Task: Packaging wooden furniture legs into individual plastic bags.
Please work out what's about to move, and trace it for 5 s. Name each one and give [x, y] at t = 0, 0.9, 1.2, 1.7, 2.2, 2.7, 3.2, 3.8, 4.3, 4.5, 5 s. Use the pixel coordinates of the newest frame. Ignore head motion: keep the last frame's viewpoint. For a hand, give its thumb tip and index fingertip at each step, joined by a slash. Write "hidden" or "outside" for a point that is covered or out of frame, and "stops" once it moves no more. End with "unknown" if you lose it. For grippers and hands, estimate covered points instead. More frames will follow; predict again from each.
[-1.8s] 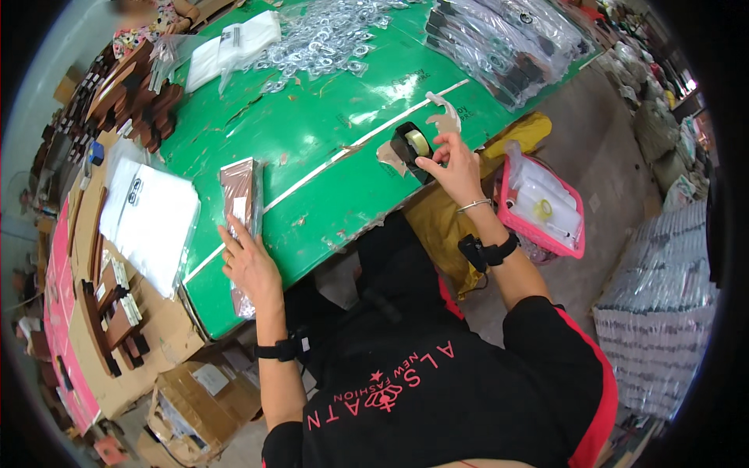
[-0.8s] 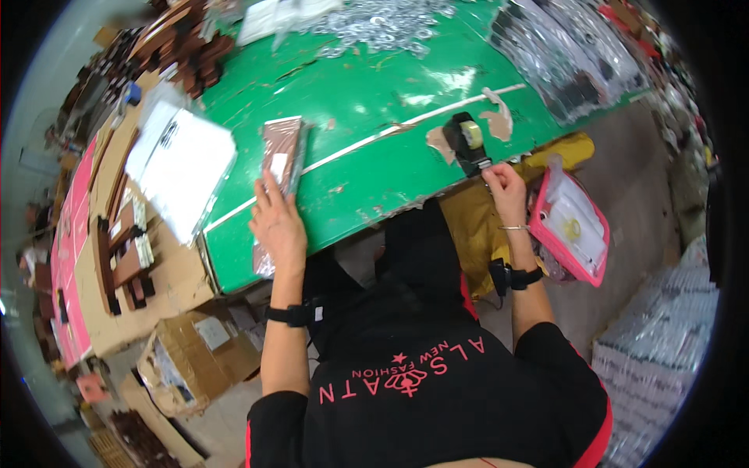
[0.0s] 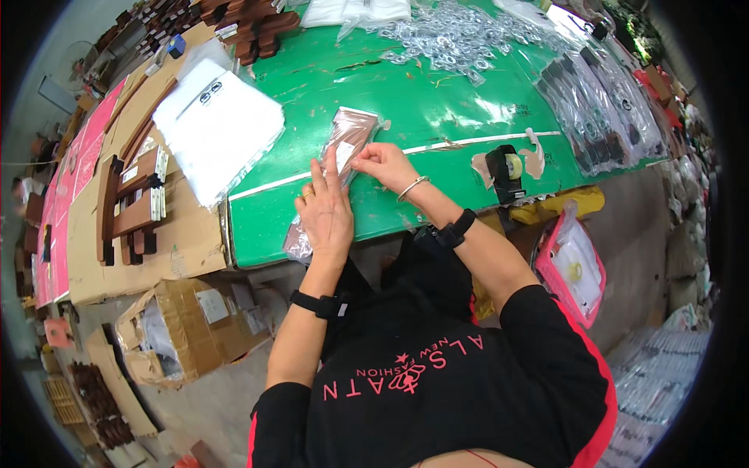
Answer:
plastic-wrapped pack of wooden legs: [332, 178] [330, 169] [338, 182] [354, 183] [473, 121] [612, 81] [599, 80] hidden hidden hidden hidden
small translucent plastic sheet: hidden hidden hidden hidden hidden hidden hidden [164, 336] [163, 335] [118, 335] [264, 276]
left hand: [342, 189]/[325, 151] [323, 179]/[324, 152] [323, 187]/[324, 168] [323, 187]/[343, 176] [437, 127]/[452, 113] [509, 129]/[491, 95] [363, 179]/[355, 155] [133, 298]/[133, 301] [153, 319]/[147, 314] [99, 329]/[96, 324] [260, 301]/[290, 289]
right hand: [350, 165]/[356, 167] [349, 170]/[358, 164] [346, 171]/[359, 166] [406, 223]/[408, 196] [507, 212]/[455, 197] [606, 157]/[612, 139] [609, 130]/[620, 116] [439, 176]/[427, 161] [376, 196]/[362, 184] [367, 207]/[354, 196] [305, 280]/[259, 237]

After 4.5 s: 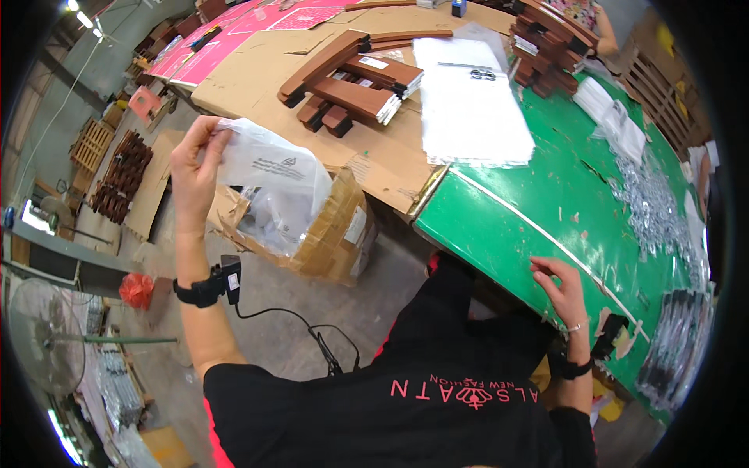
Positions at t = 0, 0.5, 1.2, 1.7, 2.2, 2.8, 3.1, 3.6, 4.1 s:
small translucent plastic sheet: [272, 170] [507, 272] [529, 256] [528, 230] [531, 217] [538, 213] [568, 233] stops
bundle of brown wooden legs: [322, 66] [322, 66] [322, 66] [322, 66] [322, 66] [322, 66] [322, 66] [341, 54] [546, 160]
left hand: [242, 142]/[242, 136] [463, 280]/[496, 293] [503, 268]/[528, 241] [488, 257]/[494, 217] [491, 252]/[491, 212] [404, 121]/[382, 110] [314, 76]/[285, 47] [315, 89]/[297, 76] [493, 179]/[486, 159]
right hand: [536, 276]/[534, 260] [484, 290]/[490, 233] [526, 229]/[529, 235] [567, 218]/[579, 214] [544, 242]/[560, 219] [517, 256]/[519, 232] [535, 259]/[539, 240] [516, 279]/[514, 256] [553, 260]/[574, 224]

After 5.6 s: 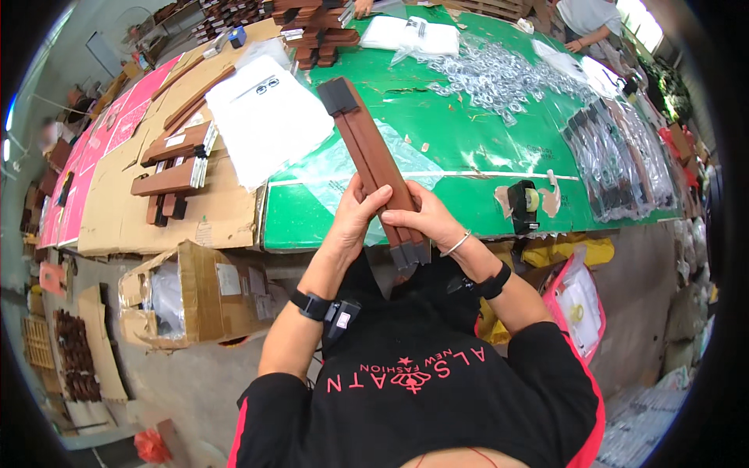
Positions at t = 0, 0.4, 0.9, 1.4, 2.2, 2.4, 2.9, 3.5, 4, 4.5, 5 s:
bundle of brown wooden legs: [374, 170] [369, 180] [343, 192] [348, 204] [312, 191] [331, 150] [167, 173] [119, 234] [130, 248] [124, 254] [127, 229]
bundle of brown wooden legs with white label: [167, 179] [167, 179] [167, 179] [167, 179] [167, 179] [167, 179] [167, 179] [167, 179] [157, 183] [154, 172] [200, 148]
left hand: [388, 191]/[379, 167] [351, 187]/[363, 175] [344, 190]/[364, 181] [357, 208]/[361, 196] [342, 227]/[307, 193] [306, 222]/[277, 187] [192, 182]/[177, 174] [110, 229]/[115, 232] [128, 241]/[119, 245] [132, 236]/[106, 255] [141, 228]/[114, 228]
right hand: [385, 215]/[387, 190] [398, 209]/[386, 193] [397, 202]/[391, 183] [360, 258]/[375, 207] [348, 258]/[348, 209] [355, 208]/[364, 157] [230, 230]/[223, 148] [229, 193]/[247, 186] [196, 187]/[208, 188] [217, 174]/[224, 173] [266, 176]/[274, 167]

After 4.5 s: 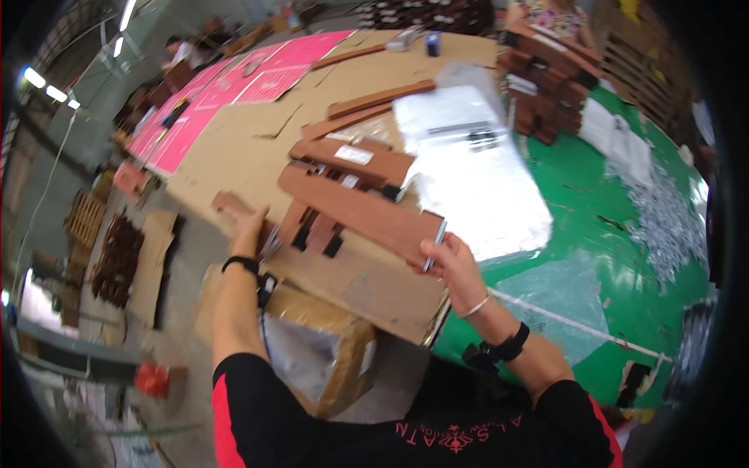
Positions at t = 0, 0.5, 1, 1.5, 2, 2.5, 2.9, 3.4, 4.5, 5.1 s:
small translucent plastic sheet: [556, 304] [556, 304] [556, 304] [556, 304] [556, 304] [557, 296] [560, 304] [554, 336] [590, 321] [549, 375]
bundle of brown wooden legs: [246, 220] [266, 209] stops
bundle of brown wooden legs with white label: [363, 215] [458, 243] [618, 314] [581, 399] [594, 372] [554, 345] [550, 344] [608, 331] [649, 313] [544, 337]
left hand: [263, 205]/[222, 206] [277, 200]/[244, 181] [535, 248]/[525, 231] [551, 330]/[565, 302] [575, 374]/[576, 327] [516, 385]/[531, 376] [526, 380]/[529, 378] [560, 321]/[561, 312] [561, 300]/[558, 289] [513, 366]/[527, 361]
right hand: [429, 240]/[430, 234] [488, 286]/[491, 264] [590, 345]/[625, 321] [579, 396]/[583, 396] [562, 387]/[591, 347] [560, 359]/[577, 325] [555, 362]/[575, 324] [592, 367]/[619, 318] [612, 351]/[641, 315] [547, 365]/[569, 325]

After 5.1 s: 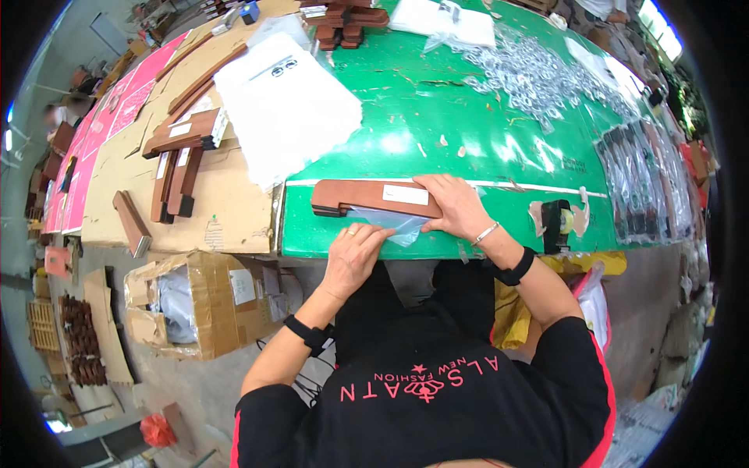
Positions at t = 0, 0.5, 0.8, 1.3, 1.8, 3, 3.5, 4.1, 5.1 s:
bundle of brown wooden legs with white label: [380, 198] [387, 201] [408, 199] stops
clear plastic bag with printed symbols: hidden [286, 105] [291, 105] [270, 88] [280, 123] [257, 126] [134, 132] [71, 274] [240, 232]
clear plastic bag with printed symbols: hidden hidden hidden hidden hidden [267, 205] [296, 134] [285, 155] [303, 100]
left hand: [378, 242]/[388, 231] [301, 135]/[291, 123] [304, 127]/[299, 129] [284, 108]/[279, 113] [281, 114]/[280, 124] [217, 89]/[224, 97] [47, 167]/[52, 157] unknown
right hand: [424, 228]/[417, 179] [434, 216]/[424, 163] [441, 188]/[438, 152] [390, 178]/[385, 167] [301, 148]/[308, 120] [277, 114]/[273, 110] [362, 73]/[365, 77] [271, 210]/[251, 191] [324, 194]/[310, 165]

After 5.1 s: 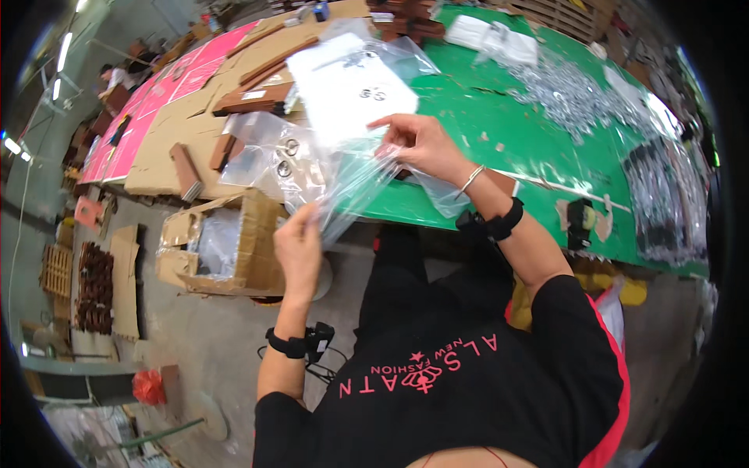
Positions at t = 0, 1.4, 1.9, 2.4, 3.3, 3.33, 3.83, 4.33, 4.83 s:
small translucent plastic sheet: [442, 197] [469, 205] [414, 207] [415, 184] [426, 166] [427, 173] [436, 175] [446, 171] [435, 181]
bundle of brown wooden legs with white label: [468, 181] [471, 184] [435, 186] [435, 159] [440, 147] [441, 156] [449, 160] [450, 149] [443, 159]
clear plastic bag with printed symbols: [307, 173] [328, 165] [407, 179] [430, 167] [440, 179] [441, 186] [445, 187] [446, 189] [447, 197]
left hand: [317, 213]/[316, 200] [336, 156]/[323, 135] [465, 245]/[469, 215] [442, 252]/[464, 210] [452, 229]/[454, 230] [458, 230]/[460, 229] [465, 223]/[470, 223] [472, 236]/[477, 233] [438, 221]/[445, 230]
right hand: [386, 153]/[377, 131] [502, 217]/[501, 174] [450, 223]/[440, 206] [436, 193]/[437, 165] [459, 172]/[455, 151] [458, 173]/[452, 149] [479, 233]/[499, 181] [497, 204]/[520, 169] [500, 201]/[510, 176]

